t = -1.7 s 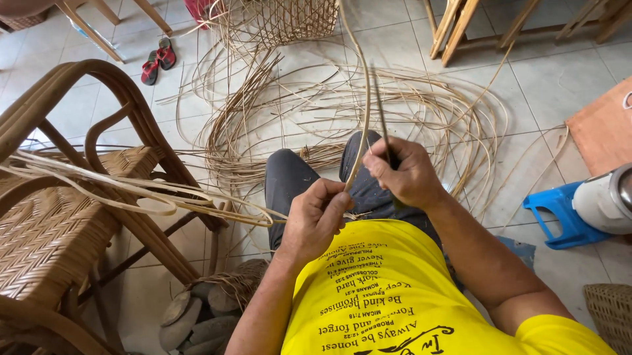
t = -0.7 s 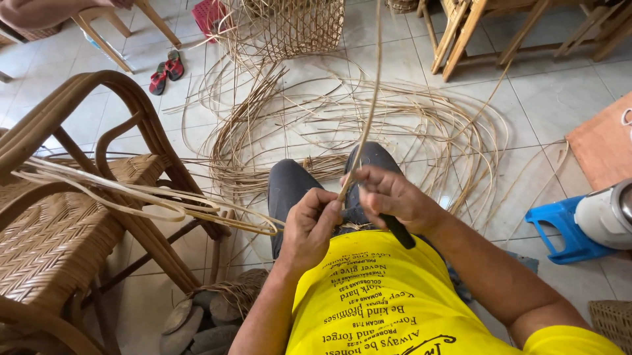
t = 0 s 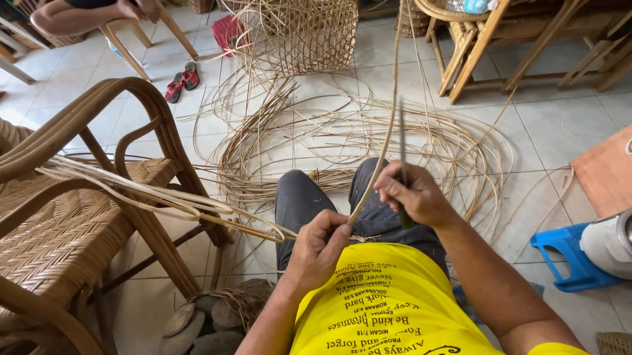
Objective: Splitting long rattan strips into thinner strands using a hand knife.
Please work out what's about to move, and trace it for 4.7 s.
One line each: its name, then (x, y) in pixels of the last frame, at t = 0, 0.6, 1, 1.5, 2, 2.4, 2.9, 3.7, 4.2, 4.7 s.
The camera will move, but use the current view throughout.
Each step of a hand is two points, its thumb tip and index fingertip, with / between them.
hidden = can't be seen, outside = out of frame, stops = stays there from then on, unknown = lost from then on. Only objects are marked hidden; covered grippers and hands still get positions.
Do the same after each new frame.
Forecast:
black-handled knife: (403, 176) (478, 165) (409, 183) (412, 186) (412, 182) (426, 180) (417, 162) (404, 180) (407, 157) (411, 193)
single long rattan strip: (381, 163) (391, 152) (392, 197) (395, 204) (396, 201) (409, 199) (399, 174) (389, 188) (391, 168) (388, 157)
left hand: (347, 230)/(353, 230) (313, 248)/(318, 249) (365, 231)/(368, 232) (379, 231)/(375, 204) (383, 233)/(368, 234) (315, 184)/(314, 192) (374, 225)/(380, 201) (365, 226)/(367, 236) (365, 228)/(371, 218) (352, 216)/(360, 222)
right hand: (383, 178)/(379, 184) (466, 124)/(462, 124) (392, 186)/(380, 199) (398, 186)/(388, 206) (397, 188)/(390, 206) (410, 181)/(406, 199) (397, 159)/(393, 175) (383, 188)/(378, 202) (386, 166)/(381, 175) (399, 165)/(379, 149)

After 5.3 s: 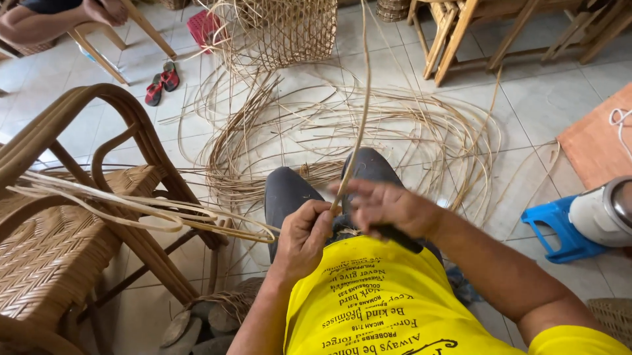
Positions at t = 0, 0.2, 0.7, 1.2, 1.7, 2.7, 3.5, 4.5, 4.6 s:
black-handled knife: (380, 227) (372, 170) (385, 185) (381, 175) (333, 237) (372, 209) (340, 220) (375, 217) (347, 211)
single long rattan strip: (357, 150) (365, 158) (356, 158) (366, 155) (307, 154) (353, 161) (347, 149) (352, 145) (357, 142)
left hand: (329, 212)/(341, 212) (334, 223)/(345, 225) (329, 218)/(343, 219) (332, 214)/(345, 212) (302, 191)/(311, 189) (323, 227)/(337, 227) (328, 209)/(337, 188) (330, 213)/(341, 215) (329, 218)/(339, 219)
right hand: (359, 211)/(333, 188) (375, 172)/(354, 155) (373, 175)/(357, 155) (359, 178)/(363, 190) (349, 240)/(351, 236) (358, 188)/(337, 166) (351, 229)/(332, 202) (362, 196)/(339, 176) (358, 217)/(334, 198)

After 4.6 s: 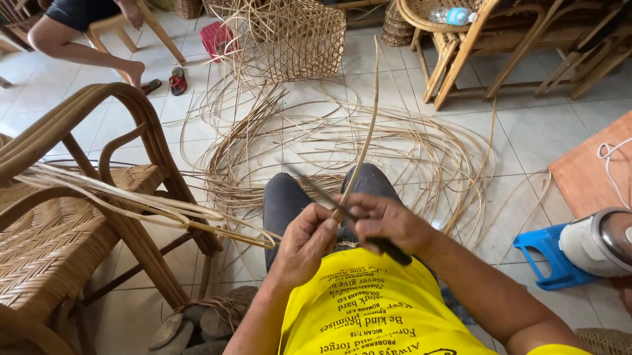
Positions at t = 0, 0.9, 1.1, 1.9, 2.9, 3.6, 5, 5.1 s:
black-handled knife: (351, 217) (395, 240) (342, 225) (380, 172) (395, 238) (380, 210) stops
single long rattan strip: (364, 150) (342, 148) (362, 152) (375, 160) (308, 162) (330, 164) (248, 222) (262, 214)
left hand: (333, 222)/(342, 225) (318, 212)/(327, 208) (330, 225)/(338, 224) (339, 234)/(345, 234) (292, 226)/(297, 219) (300, 230)/(313, 225) (242, 253)/(238, 261) (255, 259)/(252, 265)
right hand: (361, 223)/(338, 203) (393, 218)/(370, 209) (356, 234)/(333, 203) (388, 181)/(360, 162) (395, 250)/(373, 240) (375, 219)/(367, 204) (375, 207)/(367, 195) (373, 210)/(365, 198)

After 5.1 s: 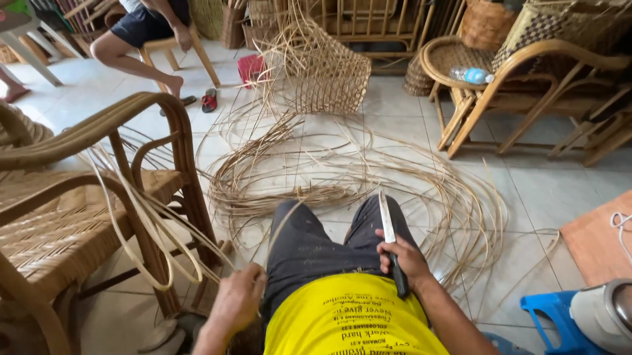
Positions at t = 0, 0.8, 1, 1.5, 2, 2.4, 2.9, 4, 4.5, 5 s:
black-handled knife: (391, 242) (374, 269) (364, 262) (427, 259) (558, 138) (569, 111) (589, 93) (395, 190) (415, 183) (390, 255)
single long rattan strip: (276, 232) (379, 196) (388, 206) (418, 208) (473, 163) (405, 162) (499, 72) (399, 188) (423, 180) (400, 188)
left hand: (264, 275)/(260, 282) (351, 246)/(357, 251) (360, 259)/(370, 258) (388, 249)/(387, 250) (402, 225)/(400, 211) (325, 255)/(314, 258) (274, 272)/(269, 265) unknown
right hand: (385, 243)/(377, 230) (381, 267)/(364, 236) (375, 271)/(353, 240) (417, 250)/(394, 223) (569, 139)/(547, 127) (594, 81)/(572, 85) (612, 58)/(588, 65) (398, 190)/(385, 193) (422, 187)/(403, 192) (390, 240)/(368, 220)

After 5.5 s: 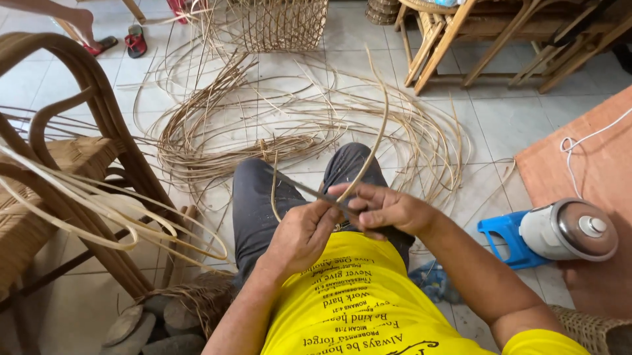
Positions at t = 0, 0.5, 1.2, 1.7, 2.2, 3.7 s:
black-handled knife: (341, 207) (399, 192) (391, 206) (368, 219) (395, 172) (404, 173)
single long rattan strip: (371, 156) (370, 161) (362, 157) (373, 158) (383, 149) (383, 162)
left hand: (334, 207)/(339, 219) (334, 212)/(341, 227) (329, 210)/(340, 225) (334, 213)/(346, 220) (331, 204)/(344, 204) (334, 217)/(341, 218)
right hand: (362, 214)/(333, 189) (388, 178)/(364, 159) (375, 191)/(353, 163) (366, 213)/(340, 183) (395, 167)/(376, 130) (404, 165)/(386, 132)

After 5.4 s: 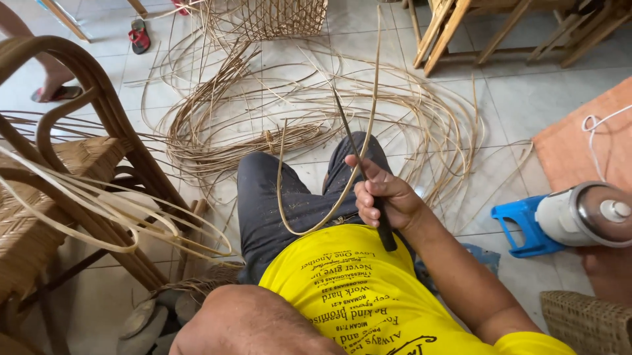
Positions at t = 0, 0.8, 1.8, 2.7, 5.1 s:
black-handled knife: (365, 179) (365, 176) (367, 152) (352, 206) hidden
single long rattan strip: (357, 170) (360, 159) (359, 129) (381, 144) (328, 136)
right hand: (371, 184)/(352, 154) (369, 186)/(349, 156) (371, 164)/(343, 128) (366, 200)/(335, 171) unknown

